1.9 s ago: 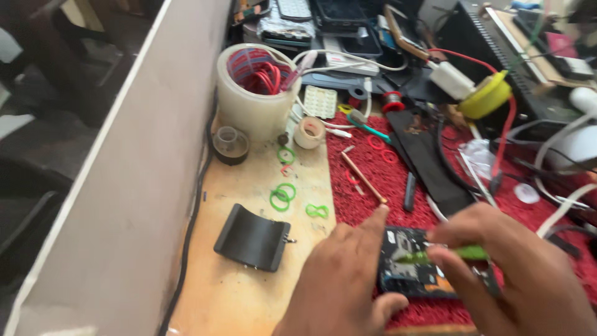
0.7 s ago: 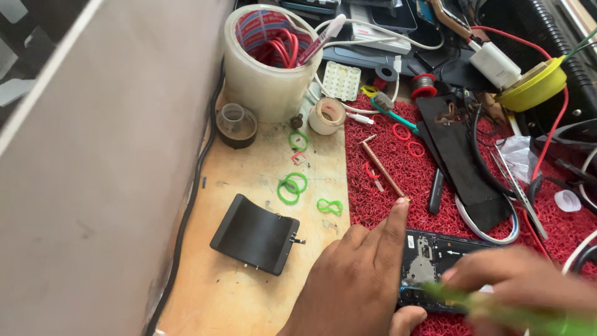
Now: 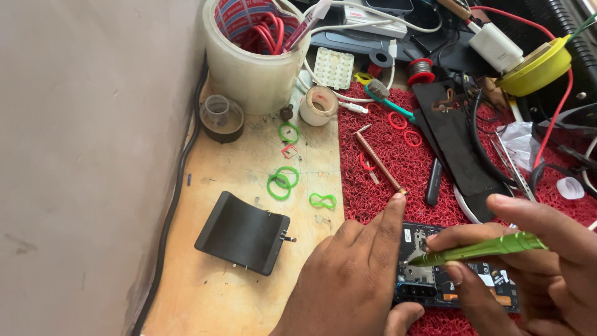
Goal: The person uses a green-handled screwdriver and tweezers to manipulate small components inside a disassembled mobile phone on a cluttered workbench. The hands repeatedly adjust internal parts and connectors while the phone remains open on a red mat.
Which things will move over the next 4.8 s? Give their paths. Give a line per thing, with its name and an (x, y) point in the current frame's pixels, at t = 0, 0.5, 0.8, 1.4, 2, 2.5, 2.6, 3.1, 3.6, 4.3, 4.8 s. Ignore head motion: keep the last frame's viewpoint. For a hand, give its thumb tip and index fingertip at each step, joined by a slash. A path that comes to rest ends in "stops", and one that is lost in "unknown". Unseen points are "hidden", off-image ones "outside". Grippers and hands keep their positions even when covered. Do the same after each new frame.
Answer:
green-handled screwdriver: (476, 251) (472, 260) (480, 266) (485, 267) (485, 186) (468, 163) stops
metal tweezers: (516, 174) (516, 174) (516, 174) (516, 174) (516, 174) (516, 174) (516, 174) (542, 203) (454, 262) (435, 261) (435, 264)
left hand: (414, 320)/(390, 195) (412, 319)/(388, 196) (413, 318)/(389, 195) (411, 319)/(390, 196) (415, 323)/(391, 208) (400, 299)/(380, 218) (404, 310)/(377, 217) (420, 320)/(388, 208) (422, 320)/(393, 207) (424, 317)/(393, 205) (422, 315)/(396, 204)
right hand: (457, 261)/(505, 194) (471, 263)/(512, 238) (464, 262)/(498, 233) (466, 276)/(502, 240) (501, 198)/(507, 182) (561, 224)/(563, 219) (537, 217)/(549, 207) (534, 226)/(521, 222) (471, 274)/(463, 249) (462, 276)/(450, 254) (451, 286)/(441, 265)

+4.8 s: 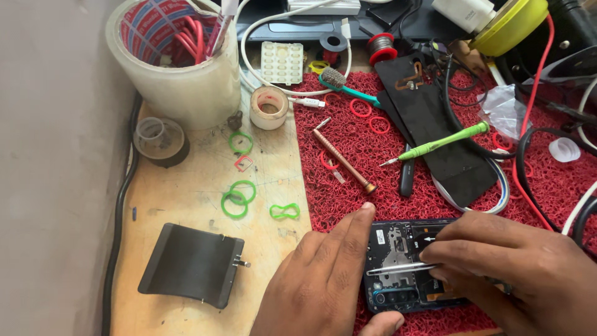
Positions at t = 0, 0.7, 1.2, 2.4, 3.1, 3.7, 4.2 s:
metal tweezers: (410, 267) (411, 272) (417, 264) (408, 269) (402, 270) (382, 240) (267, 265)
left hand: (404, 323)/(361, 207) (407, 325)/(360, 207) (406, 323)/(360, 206) (406, 322)/(361, 206) (403, 321)/(359, 206) outside/(376, 224) outside/(386, 249)
right hand: (441, 282)/(429, 260) (442, 280)/(430, 261) (441, 279)/(434, 251) (427, 288)/(422, 266) (420, 289)/(413, 265) (422, 247)/(416, 225) (310, 256)/(310, 233)

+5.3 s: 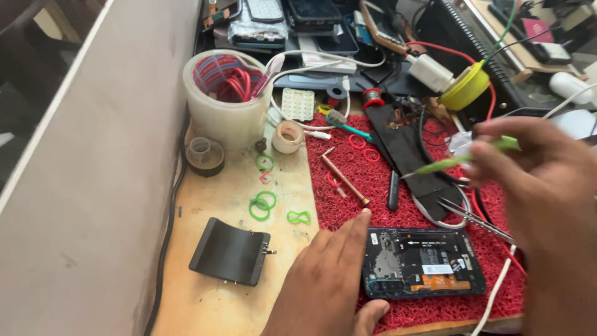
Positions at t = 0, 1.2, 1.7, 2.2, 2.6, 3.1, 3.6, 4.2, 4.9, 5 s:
green-handled screwdriver: (461, 160) (431, 306) (428, 297) (408, 284) (418, 288) (414, 285) (408, 298) (408, 292) stops
right hand: (474, 154)/(479, 141) (437, 318)/(452, 299) (432, 303)/(437, 289) (422, 277)/(462, 280) (421, 302)/(438, 268) (413, 288)/(416, 264) (441, 308)/(469, 300) (430, 301)/(435, 279) (436, 301)/(425, 269) (435, 298)/(426, 266)

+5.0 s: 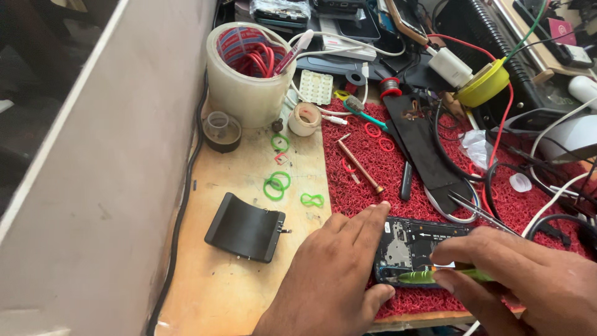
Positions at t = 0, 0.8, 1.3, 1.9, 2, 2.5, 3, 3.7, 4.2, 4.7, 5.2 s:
green-handled screwdriver: (435, 276) (441, 275) (439, 273) (502, 199) (496, 215) (507, 220) stops
metal tweezers: (487, 215) (487, 215) (487, 215) (487, 215) (487, 215) (511, 252) (425, 308) (426, 313) (425, 306) (423, 301) (414, 291)
right hand: (445, 290)/(438, 259) (450, 293)/(449, 271) (449, 291)/(447, 271) (503, 204)/(512, 196) (492, 219)/(498, 205) (530, 278)/(528, 235) outside/(429, 304) (428, 322)/(425, 299) (426, 318)/(422, 291) (427, 317)/(422, 291) (431, 319)/(421, 288)

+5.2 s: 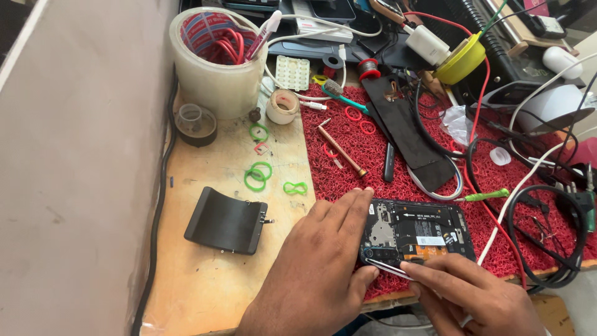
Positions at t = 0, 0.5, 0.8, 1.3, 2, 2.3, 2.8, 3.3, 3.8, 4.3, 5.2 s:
green-handled screwdriver: (483, 196) (483, 196) (483, 196) (483, 196) (483, 196) (483, 196) (483, 196) (483, 196) (492, 194) (502, 201) (445, 248)
metal tweezers: (399, 272) (400, 282) (403, 281) (391, 276) (368, 227) (319, 206) (374, 202) (450, 245) (341, 280) (346, 222) (348, 211)
left hand: (374, 277)/(364, 188) (373, 278)/(364, 189) (372, 277)/(363, 188) (370, 275)/(363, 188) (385, 282)/(383, 202) (381, 281)/(384, 219) (379, 287)/(373, 210) (393, 269)/(380, 203) (346, 218)/(355, 227) (357, 225)/(353, 198) (352, 228)/(346, 193)
right hand: (419, 296)/(408, 267) (409, 296)/(405, 273) (414, 298)/(407, 270) (402, 295)/(396, 268) (394, 251)/(383, 218) (347, 220)/(328, 201) (400, 231)/(387, 202) (455, 283)/(458, 253) (501, 186)/(504, 193) (503, 201)/(518, 163) (435, 254)/(461, 214)

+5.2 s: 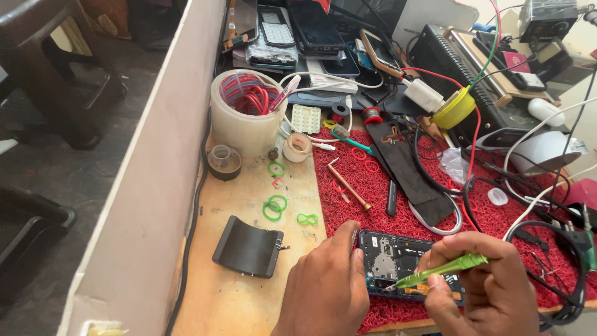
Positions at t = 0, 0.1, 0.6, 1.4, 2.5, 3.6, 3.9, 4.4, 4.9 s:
green-handled screwdriver: (438, 272) (439, 272) (440, 275) (436, 294) (419, 295) (399, 280) (400, 285) (404, 296) (393, 291)
opened black smartphone: (409, 267) (409, 267) (411, 267) (408, 265) (403, 264) (396, 256) (400, 259) (397, 258) (395, 259)
left hand: (358, 255)/(352, 223) (358, 256)/(352, 223) (360, 259)/(353, 224) (362, 259)/(353, 223) (358, 258)/(355, 241) (357, 253)/(352, 227) (356, 255)/(353, 230) (357, 255)/(355, 231) (356, 258)/(355, 235)
right hand: (434, 280)/(455, 243) (435, 281)/(454, 246) (438, 282)/(462, 250) (439, 285)/(462, 293) (427, 303)/(450, 301) (405, 289)/(382, 262) (415, 287)/(462, 305) (409, 313)/(415, 296) (415, 312)/(412, 299)

